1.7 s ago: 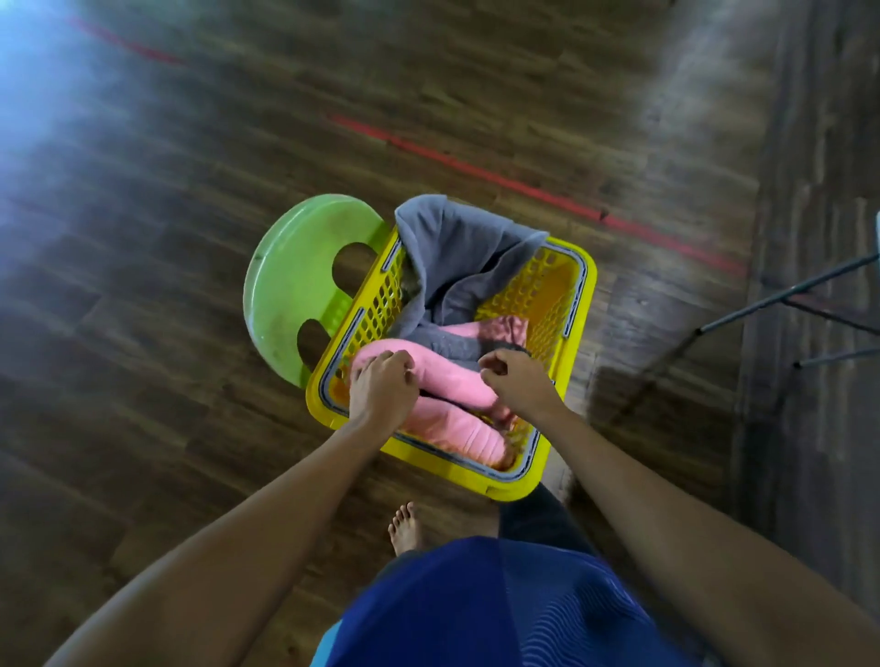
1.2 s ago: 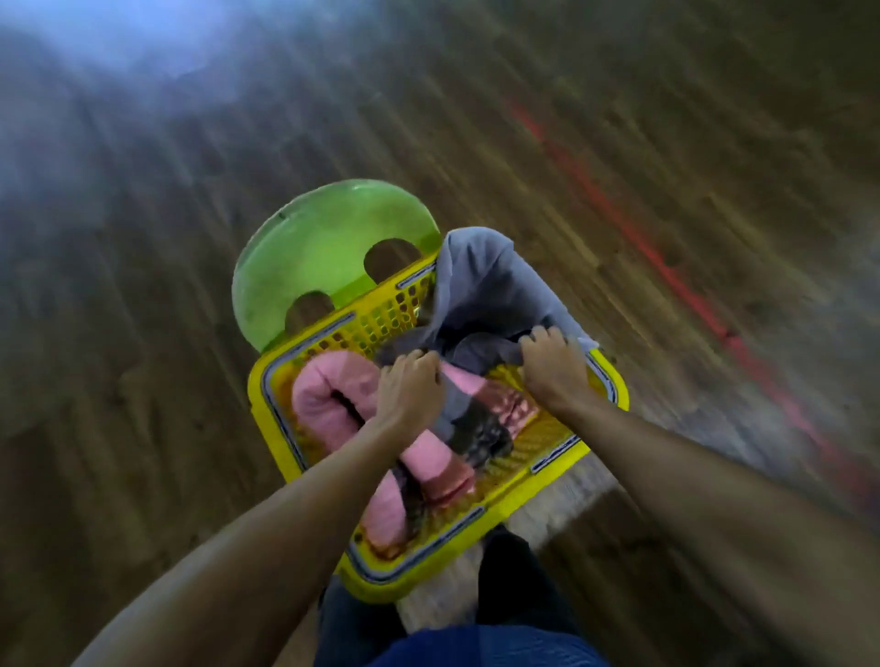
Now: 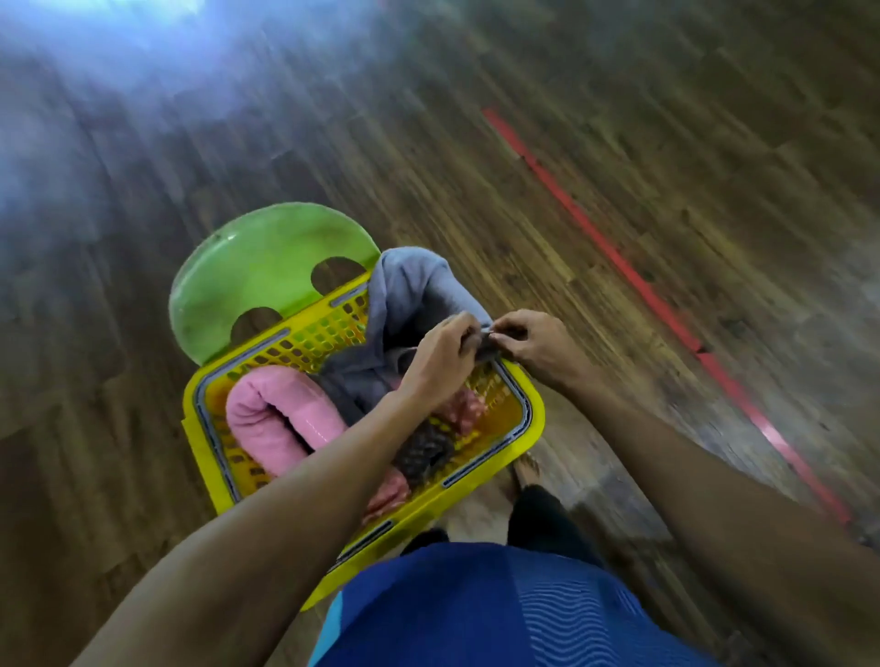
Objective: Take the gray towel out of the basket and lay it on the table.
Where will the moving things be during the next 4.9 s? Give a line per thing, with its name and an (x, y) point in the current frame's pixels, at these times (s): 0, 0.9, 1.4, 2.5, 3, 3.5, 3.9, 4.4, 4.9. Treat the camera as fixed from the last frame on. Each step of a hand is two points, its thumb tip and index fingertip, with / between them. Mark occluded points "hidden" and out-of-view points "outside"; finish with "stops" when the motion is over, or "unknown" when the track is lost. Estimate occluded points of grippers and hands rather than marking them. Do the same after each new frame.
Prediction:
gray towel: (410, 296) (535, 291) (520, 277) (529, 256) (532, 242) (558, 227) (572, 225) (588, 237) (623, 242)
left hand: (473, 337)/(475, 342) (490, 273)/(490, 289) (474, 198)/(493, 208) (574, 88)/(594, 65) (567, 70)/(583, 65) (562, 75)/(569, 100) (590, 53)/(612, 72) (578, 61)/(605, 77) (586, 84)/(598, 114)
right hand: (491, 336)/(489, 333) (559, 239)/(550, 249) (564, 223)/(557, 215) (570, 117)/(564, 128) (587, 54)/(574, 54) (632, 3)/(605, 13) (618, 32)/(605, 47) (613, 54)/(609, 75) (640, 48)/(629, 64)

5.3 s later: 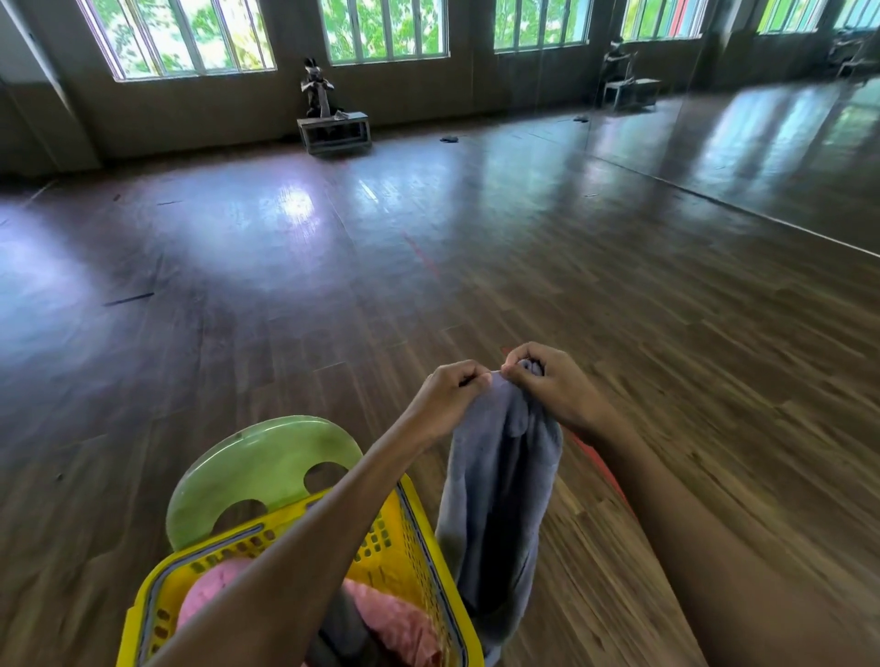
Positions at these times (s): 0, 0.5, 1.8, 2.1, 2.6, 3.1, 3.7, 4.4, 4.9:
gray towel: (498, 495) (504, 503) (513, 495) (548, 477) (706, 514) outside hidden hidden hidden
left hand: (488, 377)/(494, 391) (492, 370)/(489, 389) (511, 372)/(492, 391) (514, 356)/(521, 365) (762, 359)/(755, 373) outside unknown
right hand: (504, 368)/(505, 376) (496, 381)/(500, 379) (521, 374)/(521, 375) (590, 345)/(590, 356) outside/(871, 409) outside unknown

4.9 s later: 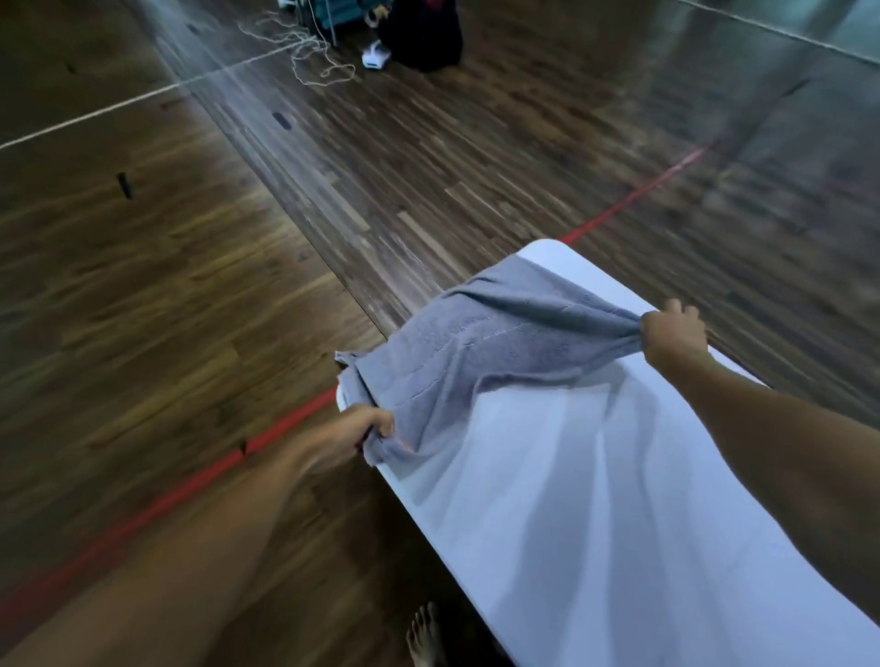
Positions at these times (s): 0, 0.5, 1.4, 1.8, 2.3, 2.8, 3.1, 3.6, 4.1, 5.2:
gray towel: (474, 344) (489, 367) (482, 358) (551, 422) (667, 535) (737, 592) (743, 610) (719, 601) stops
left hand: (388, 440)/(379, 447) (467, 461)/(453, 484) (509, 482)/(463, 452) outside/(627, 652) outside outside outside outside outside outside
right hand: (656, 337)/(655, 324) (665, 361)/(678, 358) (611, 386)/(619, 352) (789, 536)/(786, 483) outside outside outside outside outside outside

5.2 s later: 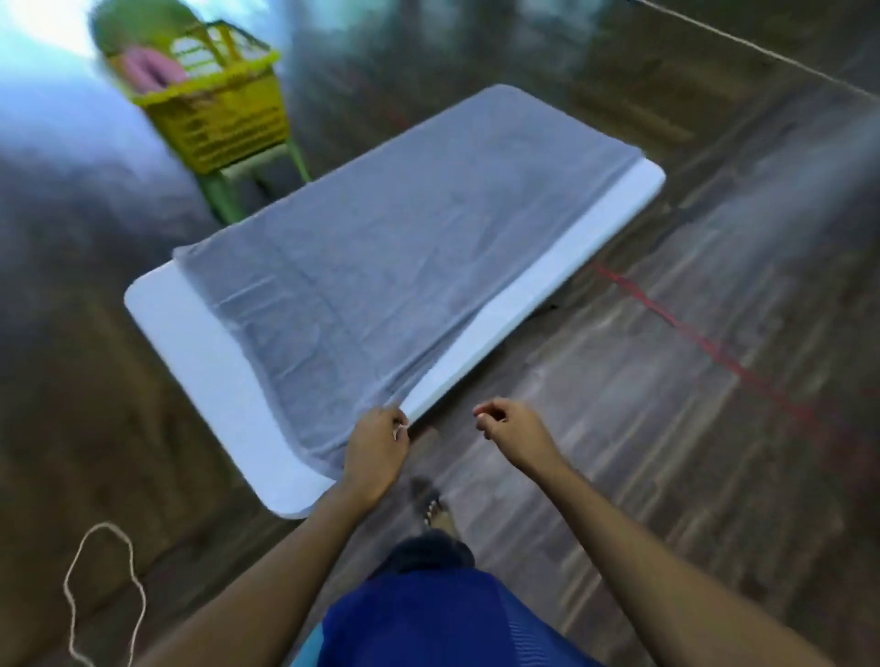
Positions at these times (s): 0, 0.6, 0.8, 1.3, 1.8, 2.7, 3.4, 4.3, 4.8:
gray towel: (406, 248) (406, 248) (434, 227) (435, 227) (438, 226) (438, 229) (440, 221) (446, 223) (446, 244)
left hand: (396, 432)/(404, 425) (365, 454)/(371, 447) (348, 417)/(358, 426) (363, 405)/(361, 407) (367, 415)/(363, 388) (379, 389)/(378, 388) (402, 379)/(404, 380) (437, 392)/(439, 387) (523, 339)/(514, 329)
right hand: (479, 418)/(472, 417) (431, 407)/(420, 408) (420, 402)/(401, 389) (394, 368)/(390, 370) (394, 363)/(397, 366) (433, 334)/(426, 329) (421, 364)/(418, 367) (475, 370)/(467, 364) (531, 325)/(531, 319)

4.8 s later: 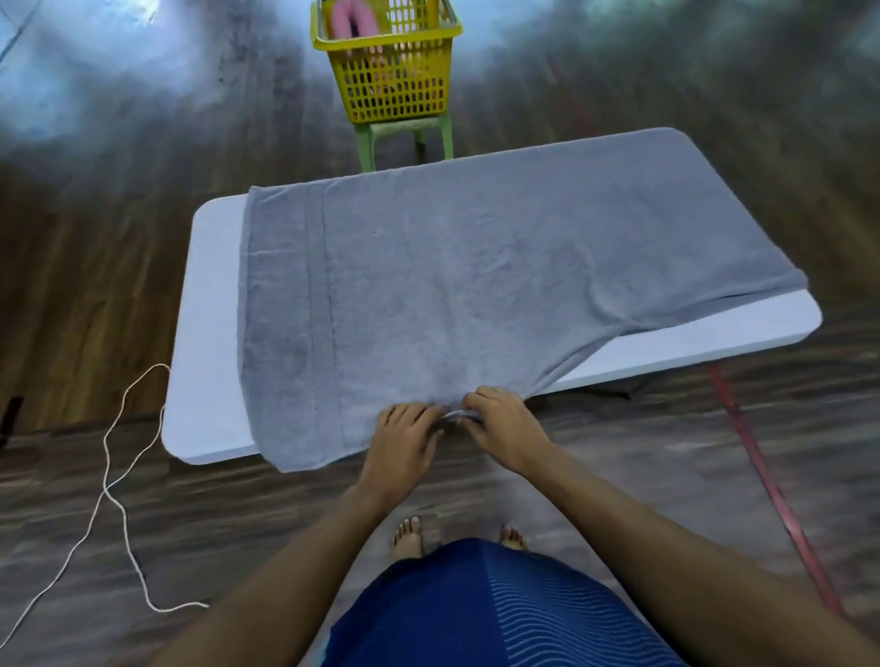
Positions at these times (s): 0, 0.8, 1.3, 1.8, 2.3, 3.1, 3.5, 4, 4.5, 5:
gray towel: (495, 282) (480, 291) (477, 301) (478, 292) (480, 297) (482, 296) (484, 293) (381, 273) stops
left hand: (437, 433)/(442, 416) (551, 416)/(557, 402) (596, 417)/(595, 387) (627, 381)/(624, 389) (757, 361)/(752, 364) (726, 391)/(733, 385) (728, 393)/(733, 385) (645, 369)/(645, 371) (340, 502)/(345, 508) (30, 550)/(44, 552)
right hand: (462, 423)/(467, 417) (574, 409)/(581, 402) (638, 390)/(651, 388) (720, 372)/(717, 361) (777, 365)/(784, 358) (854, 375)/(848, 374) (844, 377)/(846, 382) (733, 341)/(727, 347) (409, 428)/(405, 437) (116, 466)/(105, 478)

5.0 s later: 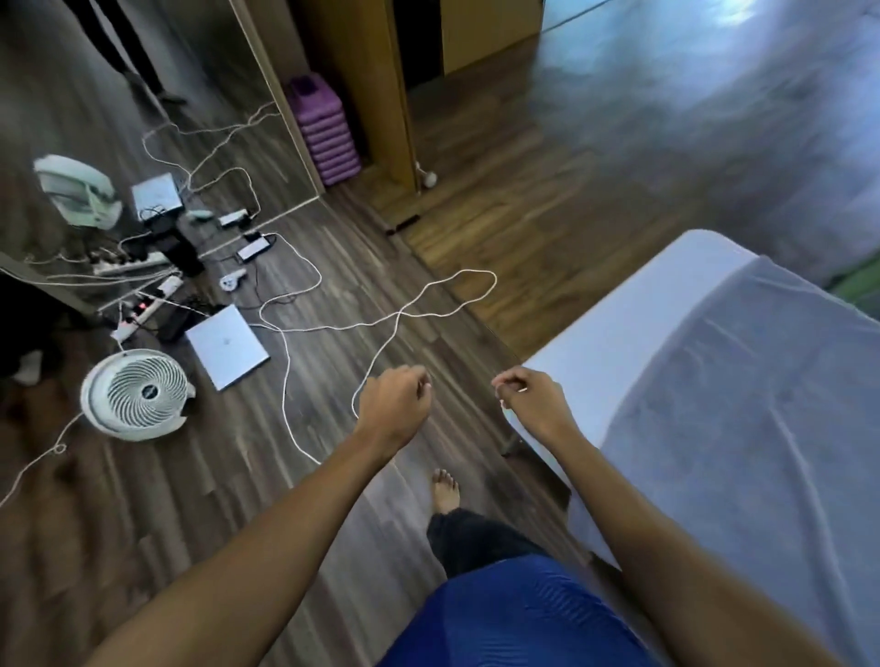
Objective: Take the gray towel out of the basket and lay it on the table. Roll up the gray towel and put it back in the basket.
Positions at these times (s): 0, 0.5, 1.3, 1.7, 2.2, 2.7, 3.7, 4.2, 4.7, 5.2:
gray towel: (770, 454) (770, 454) (770, 454) (770, 454) (770, 454) (770, 454) outside outside outside outside
left hand: (423, 383)/(423, 389) (473, 206)/(473, 212) (743, 121)/(738, 132) (879, 154)/(873, 166) outside outside outside outside outside outside
right hand: (502, 389)/(491, 390) (530, 232)/(523, 231) (742, 184)/(738, 182) (831, 204)/(829, 201) outside outside outside outside outside (876, 319)/(838, 323)

